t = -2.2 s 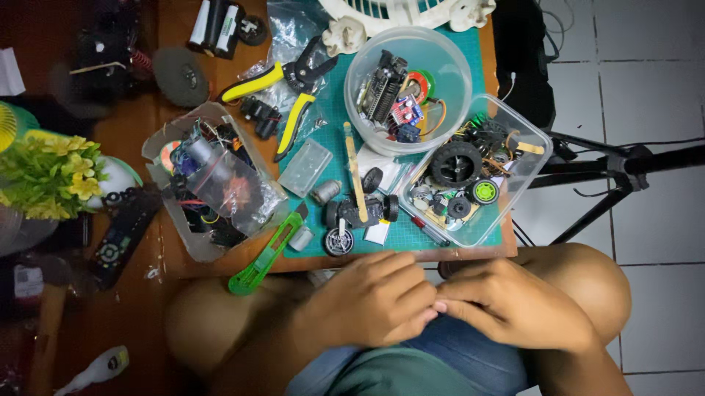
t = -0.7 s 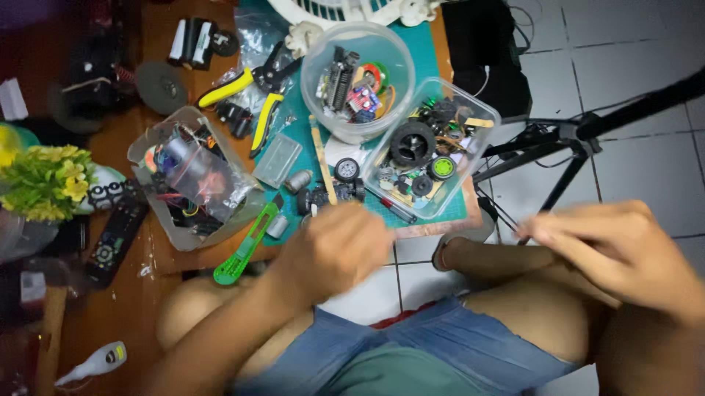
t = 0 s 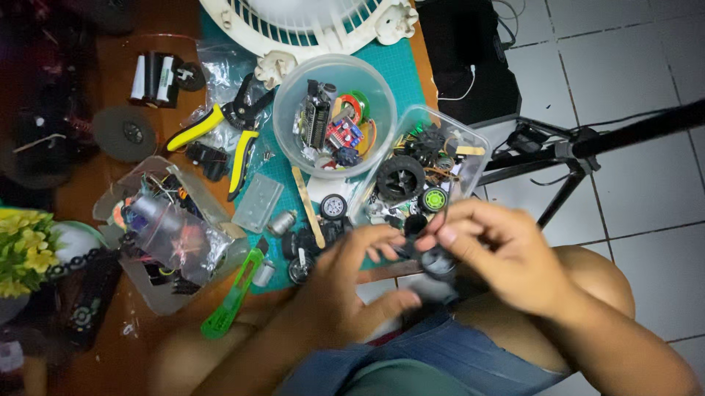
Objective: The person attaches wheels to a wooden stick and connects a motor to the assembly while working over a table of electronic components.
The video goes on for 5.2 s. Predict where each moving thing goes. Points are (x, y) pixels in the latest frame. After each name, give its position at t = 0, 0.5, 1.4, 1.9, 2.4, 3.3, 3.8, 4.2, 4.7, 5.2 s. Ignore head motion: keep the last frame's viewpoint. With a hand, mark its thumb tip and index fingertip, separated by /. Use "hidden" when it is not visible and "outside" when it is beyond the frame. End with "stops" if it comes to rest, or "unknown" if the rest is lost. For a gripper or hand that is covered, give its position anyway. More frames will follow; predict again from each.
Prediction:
small black wheel on a metal axle: (437, 262) (371, 265) (360, 249) (361, 251) (364, 249) (359, 253) (358, 254) (357, 253) (374, 277) (376, 278)
beige plastic gear: hidden hidden hidden hidden hidden (393, 200) (403, 193) (412, 187) (424, 179) (420, 182)
large black rubber tire: (400, 178) (405, 176) (460, 164) (460, 166) (465, 166) (475, 165) hidden hidden hidden hidden
clear rectangular tub of wheels and parts: (424, 176) (427, 184) (431, 187) (428, 190) (428, 188) (433, 191) stops
left hand: (407, 289)/(393, 237) (374, 281)/(378, 249) (368, 265)/(361, 233) (369, 263)/(362, 236) (373, 263)/(364, 236) (370, 267)/(360, 238) (370, 267)/(362, 238) (368, 268)/(361, 240) (386, 293)/(378, 265) (389, 295)/(380, 266)
right hand: (449, 237)/(433, 231) (418, 217)/(406, 169) (469, 192)/(447, 151) (445, 204)/(440, 176) (426, 186)/(422, 165) (449, 161)/(453, 137) (413, 219)/(398, 196) (420, 210)/(407, 190) (442, 186)/(448, 159) (439, 191)/(444, 168)

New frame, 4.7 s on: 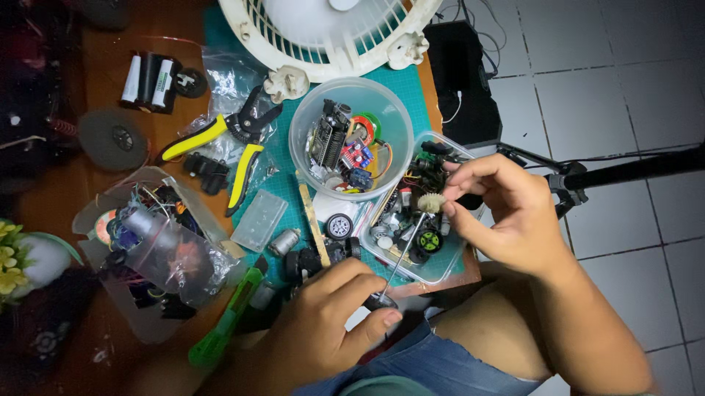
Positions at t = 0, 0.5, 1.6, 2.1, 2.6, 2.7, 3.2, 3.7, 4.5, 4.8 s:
small black wheel on a metal axle: (380, 303) (383, 303) (281, 265) (204, 280) outside outside (455, 317) (365, 333) (343, 299) (348, 293)
small silver cylindrical motor: (284, 242) (284, 242) (284, 242) (284, 242) (284, 242) (284, 242) (284, 242) (284, 242) (301, 252) (271, 254)
left hand: (395, 319)/(384, 290) (398, 321)/(386, 291) (292, 281)/(277, 246) (226, 288)/(200, 259) outside/(286, 375) outside (263, 376)/(232, 376) (117, 360)/(97, 356) (295, 286)/(283, 270) (266, 291)/(257, 266)
right hand: (446, 209)/(454, 182) (443, 212)/(449, 191) (503, 200)/(514, 176) (512, 203)/(503, 188) (480, 221)/(454, 210) (470, 228)/(441, 218) (472, 253)/(457, 286) (351, 352)/(354, 331) (350, 310)/(335, 272) (362, 308)/(339, 262)

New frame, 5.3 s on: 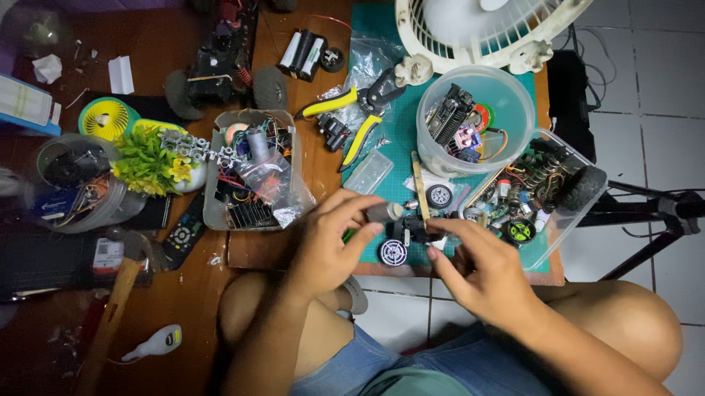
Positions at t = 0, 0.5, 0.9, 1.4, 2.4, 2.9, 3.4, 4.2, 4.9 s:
small black wheel on a metal axle: (446, 242) (472, 244) (495, 245) (502, 237) (517, 221) stops
small silver cylindrical motor: (382, 212) (427, 257) (386, 210) (384, 194) (402, 209) (414, 220) stops
black toy car chassis with wooden stick: (420, 229) (420, 229) (420, 229) (420, 229) (395, 192) (381, 175) (387, 179) stops
left hand: (377, 227)/(381, 200) (432, 278)/(427, 256) (394, 235)/(383, 211) (383, 211)/(370, 198) (397, 213)/(402, 181) (395, 203)/(396, 168) (398, 212)/(402, 187) (397, 223)/(400, 196) (431, 236)/(421, 209)
right hand: (435, 256)/(435, 225) (440, 274)/(437, 248) (494, 252)/(495, 232) (527, 229)/(515, 211) (522, 237)/(510, 220) (518, 240)/(507, 225) (523, 240)/(515, 228) (526, 243)/(519, 230) (519, 242)/(514, 233)

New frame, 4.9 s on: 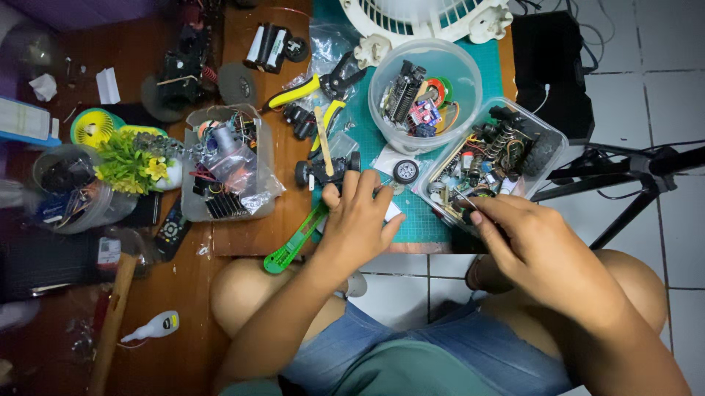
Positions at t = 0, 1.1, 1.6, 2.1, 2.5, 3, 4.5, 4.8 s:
small black wheel on a metal axle: (471, 206) hidden (480, 244) (477, 248) (477, 250) (499, 248) (478, 235) (445, 247)
beige plastic gear: hidden (399, 201) (416, 225) (423, 230) (424, 235) (477, 206) (451, 221) (427, 232)
left hand: (403, 222)/(390, 197) (395, 214)/(387, 196) (402, 233)/(407, 216) (406, 234)/(410, 229) (405, 237)/(399, 233) (372, 265)/(368, 260) (354, 213)/(364, 195) (360, 210)/(362, 190)
right hand: (476, 222)/(474, 214) (463, 243)/(438, 210) (435, 254)/(432, 208) (424, 248)/(429, 216) (428, 258)/(427, 226) (479, 222)/(468, 193) (443, 234)/(440, 201) (415, 247)/(416, 217)

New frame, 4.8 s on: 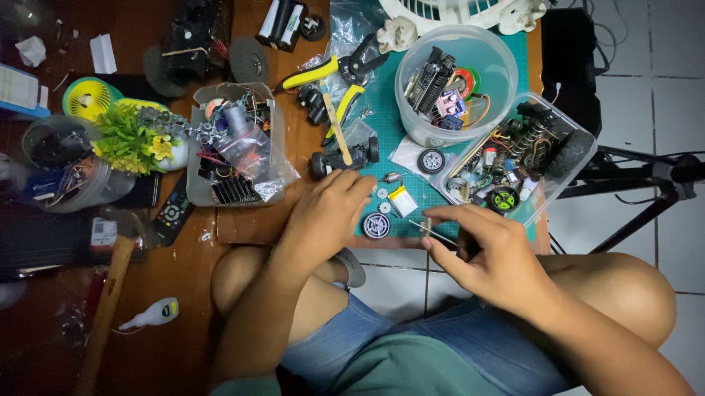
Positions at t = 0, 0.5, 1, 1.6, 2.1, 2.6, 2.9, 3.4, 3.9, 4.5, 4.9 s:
small black wheel on a metal axle: (459, 246) (428, 239) (424, 225) (373, 191) (366, 192) (457, 206) (447, 208) (453, 220) (462, 227) stops
small silver cylindrical motor: hidden hidden (377, 199) (326, 173) (315, 160) (372, 195) (379, 208) (381, 214) (384, 223) (385, 226) (387, 229)
small white plastic gear: (384, 207) (384, 207) (384, 207) hidden hidden (414, 195) (408, 205) (406, 213) (408, 219) (409, 226) (410, 228)
left hand: (368, 204)/(373, 183) (370, 207)/(373, 187) (377, 209)/(384, 186) (327, 187)/(326, 161) (317, 173)/(310, 146) (375, 208)/(372, 180) (381, 217)/(377, 193) (382, 221)/(380, 199) (386, 230)/(379, 210) (384, 234)/(379, 214) (385, 235)/(380, 215)
right hand: (428, 245)/(430, 214) (420, 240)/(416, 210) (432, 240)/(438, 195) (371, 205)/(383, 197) (369, 200)/(382, 193) (429, 206)/(422, 183) (420, 219)/(417, 195) (418, 225)/(417, 203) (417, 232)/(418, 207) (416, 241)/(423, 216) (415, 245)/(426, 220)

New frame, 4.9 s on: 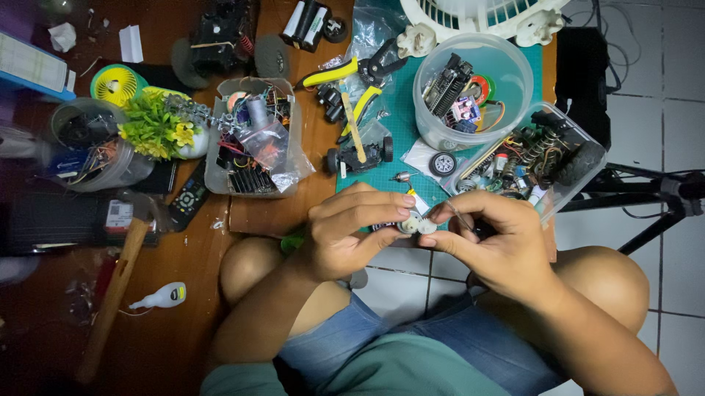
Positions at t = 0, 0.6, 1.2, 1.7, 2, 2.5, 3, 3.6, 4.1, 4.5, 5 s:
small silver cylindrical motor: (409, 224) (406, 224) (405, 223) (405, 222) (404, 222) (406, 222) (408, 225) (408, 225) (409, 225) (410, 226) (395, 210)
small white plastic gear: (426, 227) (424, 226) (424, 225) (426, 224) (422, 223) (422, 222) (424, 224) (424, 225) (424, 225) (424, 224) (436, 216)
left hand: (402, 232)/(401, 212) (400, 231)/(398, 210) (400, 232)/(399, 212) (399, 231)/(397, 210) (402, 231)/(400, 211) (402, 230)/(401, 207) (402, 229)/(403, 209) (402, 229)/(404, 207) (403, 231)/(404, 209) (404, 231)/(405, 211) (392, 221)/(389, 196)
right hand: (429, 243)/(441, 220) (432, 238)/(432, 216) (431, 238)/(434, 216) (431, 239)/(435, 216) (430, 236)/(433, 214) (431, 230)/(428, 210) (436, 229)/(429, 211) (432, 234)/(429, 211) (429, 237)/(436, 215) (429, 236)/(436, 214) (444, 227)/(444, 204)

